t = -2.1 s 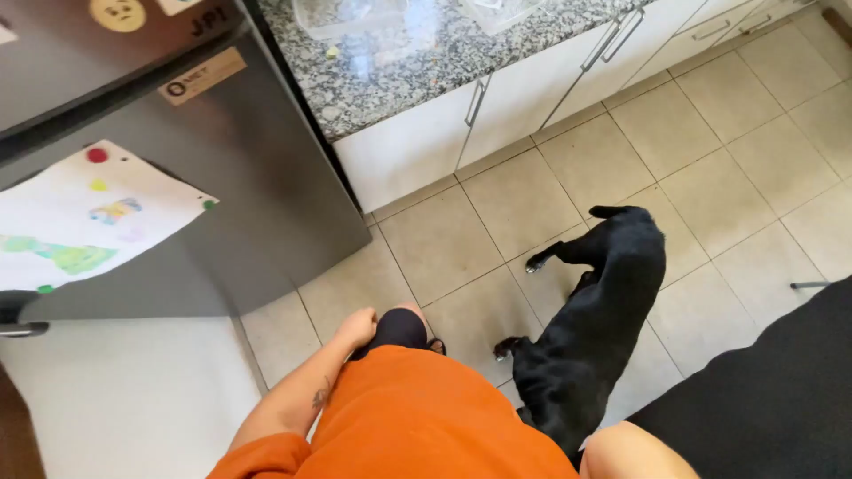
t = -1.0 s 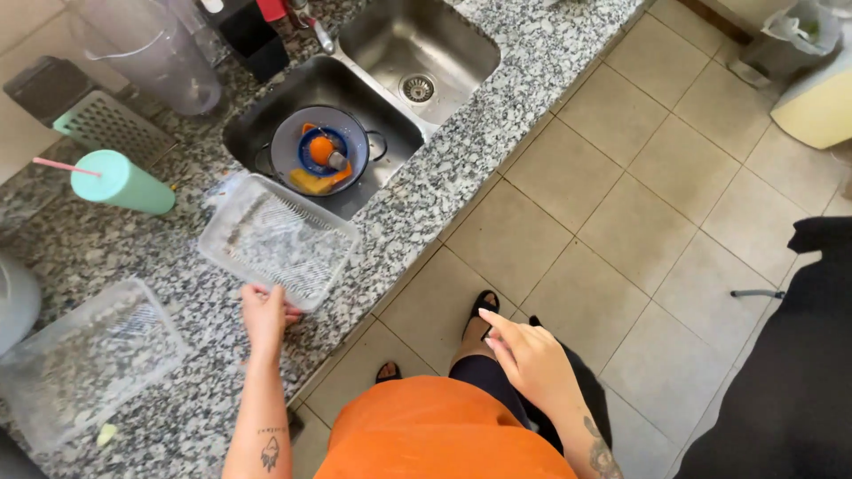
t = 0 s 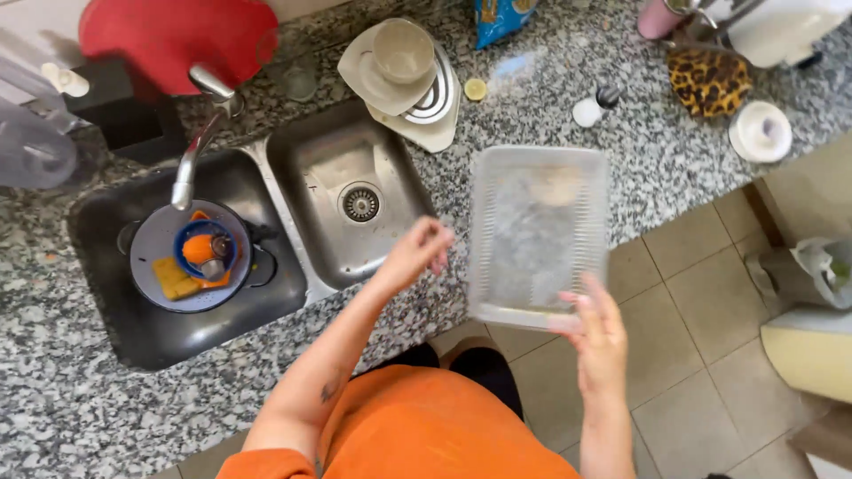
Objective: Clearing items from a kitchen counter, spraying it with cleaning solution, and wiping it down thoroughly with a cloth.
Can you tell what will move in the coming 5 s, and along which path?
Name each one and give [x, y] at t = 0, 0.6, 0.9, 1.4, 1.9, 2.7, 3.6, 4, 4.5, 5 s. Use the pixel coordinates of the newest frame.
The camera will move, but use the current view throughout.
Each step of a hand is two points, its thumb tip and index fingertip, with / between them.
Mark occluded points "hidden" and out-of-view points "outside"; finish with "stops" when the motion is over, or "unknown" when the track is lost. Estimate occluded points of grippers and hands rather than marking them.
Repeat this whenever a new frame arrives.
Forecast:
clear ribbed plastic tray: [539, 237] [577, 106] [542, 103] [458, 86] [421, 63] hidden hidden hidden hidden hidden
stack of white dishes and lids: [402, 82] [392, 106] [391, 108] [390, 81] [396, 93] [410, 89] [410, 89] [410, 89] hidden hidden
left hand: [446, 233]/[442, 233] [394, 137]/[391, 138] [393, 131]/[387, 135] [392, 108]/[386, 112] [399, 108]/[395, 117] [381, 198]/[380, 210] outside outside outside outside
right hand: [587, 298]/[591, 278] [657, 120]/[642, 106] [622, 105]/[611, 94] [517, 93]/[513, 85] [473, 96]/[466, 92] [480, 104]/[478, 76] [271, 342]/[255, 327] [193, 395]/[180, 380] outside outside

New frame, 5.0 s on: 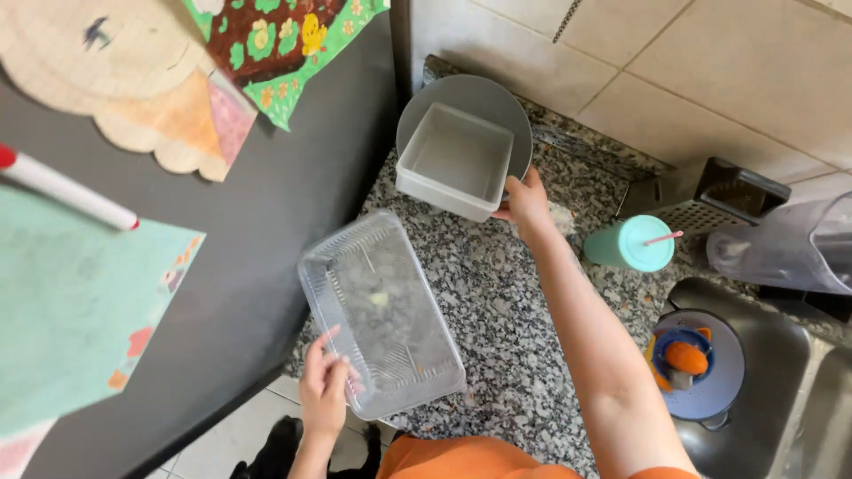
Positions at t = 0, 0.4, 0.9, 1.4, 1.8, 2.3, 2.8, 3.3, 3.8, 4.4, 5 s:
clear ribbed plastic tray: [381, 314] [386, 287] outside outside outside outside outside outside outside outside outside
gray round bowl: [466, 136] [535, 292] outside outside outside outside outside outside outside stops
white rectangular plastic container: [455, 160] [521, 326] outside outside outside outside outside outside outside outside outside
left hand: [342, 359]/[338, 329] [358, 348]/[358, 306] outside outside outside outside outside outside outside outside outside
right hand: [511, 183]/[518, 162] [592, 378]/[590, 349] outside outside outside outside outside outside outside outside outside

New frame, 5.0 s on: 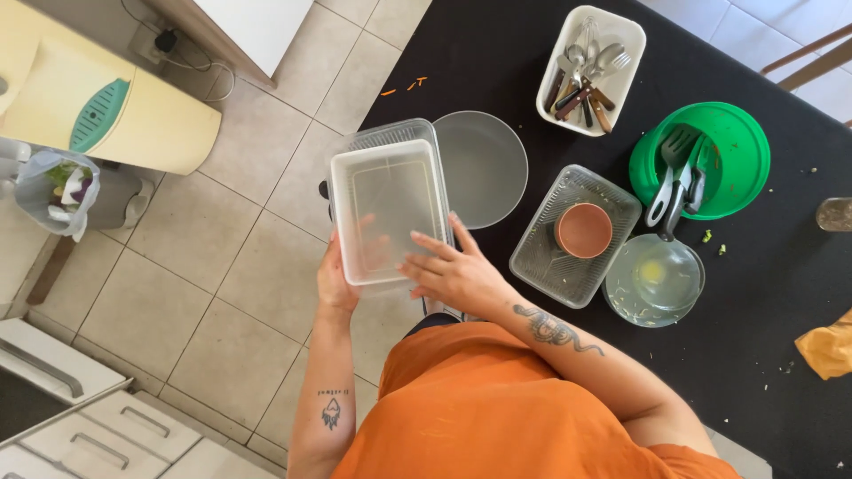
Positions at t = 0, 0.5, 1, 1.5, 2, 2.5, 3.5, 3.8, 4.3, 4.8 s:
clear ribbed plastic tray: [389, 202] [359, 203] [382, 167] stops
gray round bowl: [471, 169] [472, 169] [480, 149] stops
white rectangular plastic container: [389, 213] [355, 202] [381, 160] stops
left hand: [336, 232]/[351, 211] [306, 207]/[315, 199] [352, 163]/[339, 143] [482, 243]/[484, 236] [600, 303]/[600, 301] [688, 270]/[665, 288] outside outside outside outside
right hand: [413, 285]/[404, 263] [504, 207]/[520, 190] [506, 242]/[507, 233] [645, 352]/[647, 349] [713, 337]/[711, 331] [733, 354]/[761, 338] outside outside outside outside

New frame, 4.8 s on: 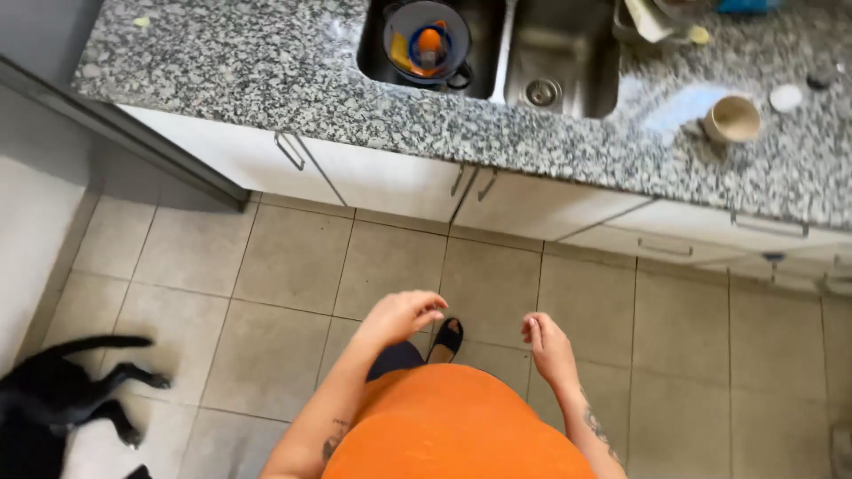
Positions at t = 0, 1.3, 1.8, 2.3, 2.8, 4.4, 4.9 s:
mint green tumbler with straw: hidden hidden [554, 90] [616, 189] [609, 200] outside outside
right hand: [533, 322]/[523, 323] [531, 107]/[522, 97] [524, 104]/[581, 82] [582, 175]/[645, 195] [573, 185]/[626, 216] outside unknown

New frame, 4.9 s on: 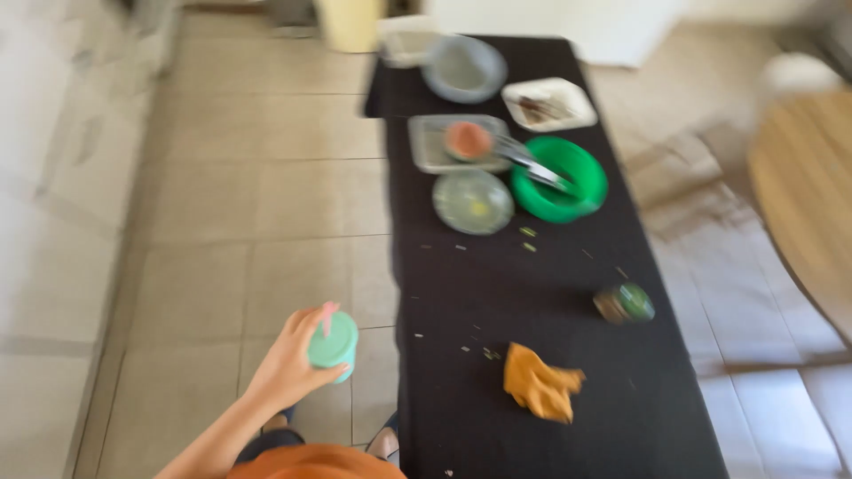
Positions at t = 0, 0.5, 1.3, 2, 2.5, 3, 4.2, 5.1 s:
mint green tumbler with straw: [333, 343] outside outside outside outside outside stops
left hand: [342, 368]/[334, 307] [40, 463]/outside outside outside outside unknown

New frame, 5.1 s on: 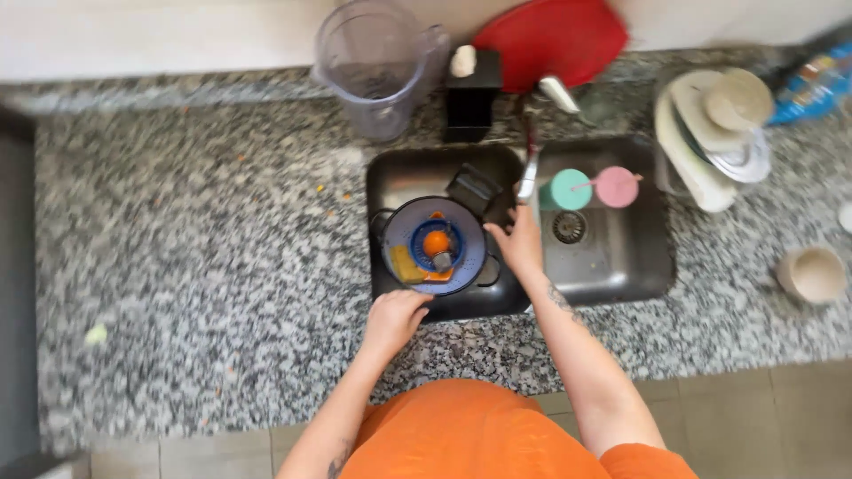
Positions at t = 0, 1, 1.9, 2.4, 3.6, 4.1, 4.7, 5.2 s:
blue-gray colander holding juicer and sponge: [434, 246] hidden hidden hidden [451, 251] stops
orange cleaning cloth: hidden outside outside outside outside [112, 405] [303, 363] [451, 324]
left hand: [426, 312]/[432, 299] outside outside outside outside outside outside outside
right hand: [485, 226]/[514, 186] outside outside outside outside outside/[5, 419] [245, 370]/[240, 340] [438, 323]/[435, 307]

